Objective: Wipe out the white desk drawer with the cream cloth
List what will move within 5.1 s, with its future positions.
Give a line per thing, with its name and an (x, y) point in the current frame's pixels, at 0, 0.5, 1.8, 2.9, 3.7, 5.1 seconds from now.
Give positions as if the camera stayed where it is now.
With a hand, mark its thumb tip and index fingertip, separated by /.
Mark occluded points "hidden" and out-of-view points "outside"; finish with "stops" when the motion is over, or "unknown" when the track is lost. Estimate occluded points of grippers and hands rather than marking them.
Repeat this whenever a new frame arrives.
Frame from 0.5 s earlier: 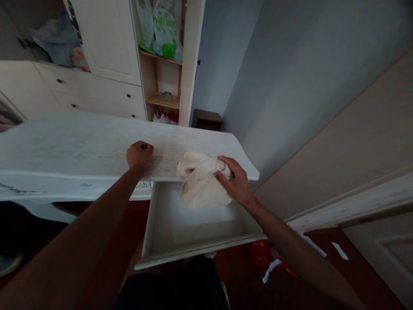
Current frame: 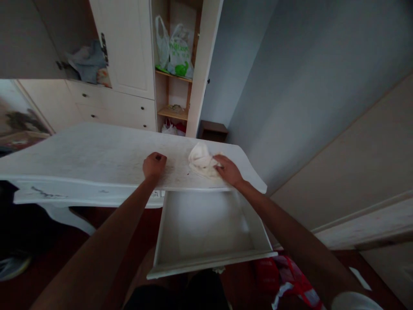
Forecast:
white desk drawer: (206, 228) (206, 228) (208, 227) (210, 197) stops
right hand: (215, 163)/(213, 156) (223, 193)/(225, 175) (219, 264)/(211, 269) (209, 192)/(208, 200) (222, 168)/(221, 171) (205, 169)/(214, 157)

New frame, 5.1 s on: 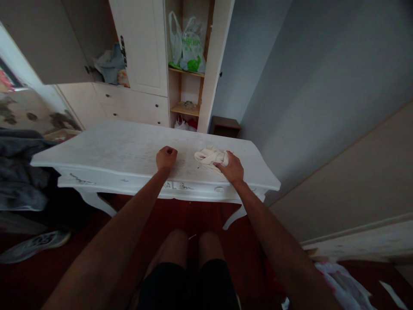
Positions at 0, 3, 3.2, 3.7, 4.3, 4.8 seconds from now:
cream cloth: (212, 158) (187, 208) (205, 208) (243, 207) (216, 210) (224, 151)
right hand: (215, 163)/(225, 152) (195, 195)/(196, 194) (214, 196)/(214, 196) (257, 197)/(256, 201) (228, 197)/(231, 192) (236, 153)/(244, 143)

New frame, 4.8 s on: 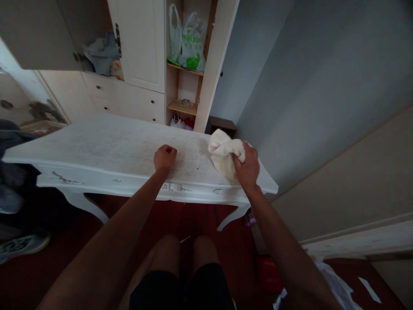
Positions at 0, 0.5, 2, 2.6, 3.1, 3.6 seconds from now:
cream cloth: (225, 152) (213, 159) (218, 163) stops
left hand: (172, 150)/(173, 151) (172, 151)/(174, 152) (171, 151)/(173, 152) (166, 148)/(167, 149) (199, 195)/(198, 197) (212, 192)/(220, 196)
right hand: (238, 155)/(246, 145) (217, 165)/(223, 149) (253, 165)/(249, 165) stops

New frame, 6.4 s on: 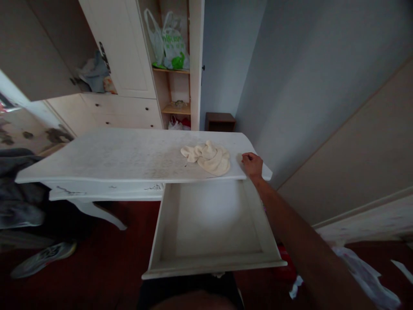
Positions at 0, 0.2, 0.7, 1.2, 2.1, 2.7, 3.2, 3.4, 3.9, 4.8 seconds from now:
cream cloth: (208, 158) (208, 158) (212, 158) (201, 178) (189, 200) (231, 196) (251, 240) (252, 233) (241, 208) (183, 201)
left hand: (196, 259)/(209, 256) (198, 224)/(203, 222) (219, 162)/(203, 135) (217, 191)/(213, 172) (206, 187)/(195, 184) (249, 199)/(242, 187) (262, 259)/(263, 236) (265, 254)/(270, 237) (254, 218)/(264, 211) (187, 199)/(192, 202)

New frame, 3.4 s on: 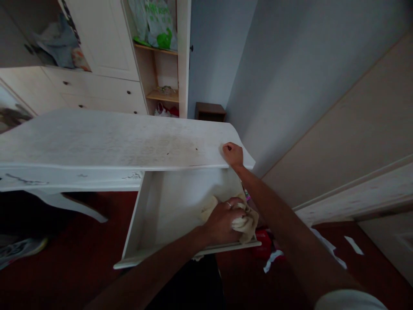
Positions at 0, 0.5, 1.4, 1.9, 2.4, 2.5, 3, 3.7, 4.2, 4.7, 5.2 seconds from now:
cream cloth: (232, 219) (224, 196) (165, 190) (166, 220) (156, 230) (155, 216) (166, 197) (168, 200) (168, 233) (202, 228) (223, 215)
left hand: (243, 236)/(248, 221) (235, 205)/(245, 197) (169, 188)/(175, 191) (154, 228)/(171, 215) (135, 241)/(150, 222) (137, 223)/(150, 204) (157, 204)/(165, 189) (165, 192)/(170, 187) (156, 242)/(170, 225) (197, 230)/(201, 219) (223, 202)/(227, 197)

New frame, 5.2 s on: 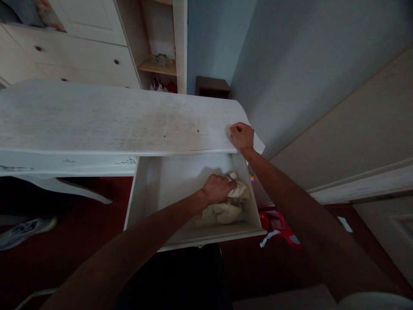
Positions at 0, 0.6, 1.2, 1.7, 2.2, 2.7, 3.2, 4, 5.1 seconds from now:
cream cloth: (226, 201) (210, 181) (204, 172) (184, 173) (159, 173) (157, 190) (179, 183) (184, 191) (151, 129)
left hand: (227, 189)/(231, 183) (221, 179)/(222, 168) (220, 175)/(225, 169) (206, 171)/(210, 167) (178, 171)/(181, 166) (172, 170)/(175, 166) (212, 172)/(213, 171) (190, 181)/(192, 166) (123, 109)/(110, 92)

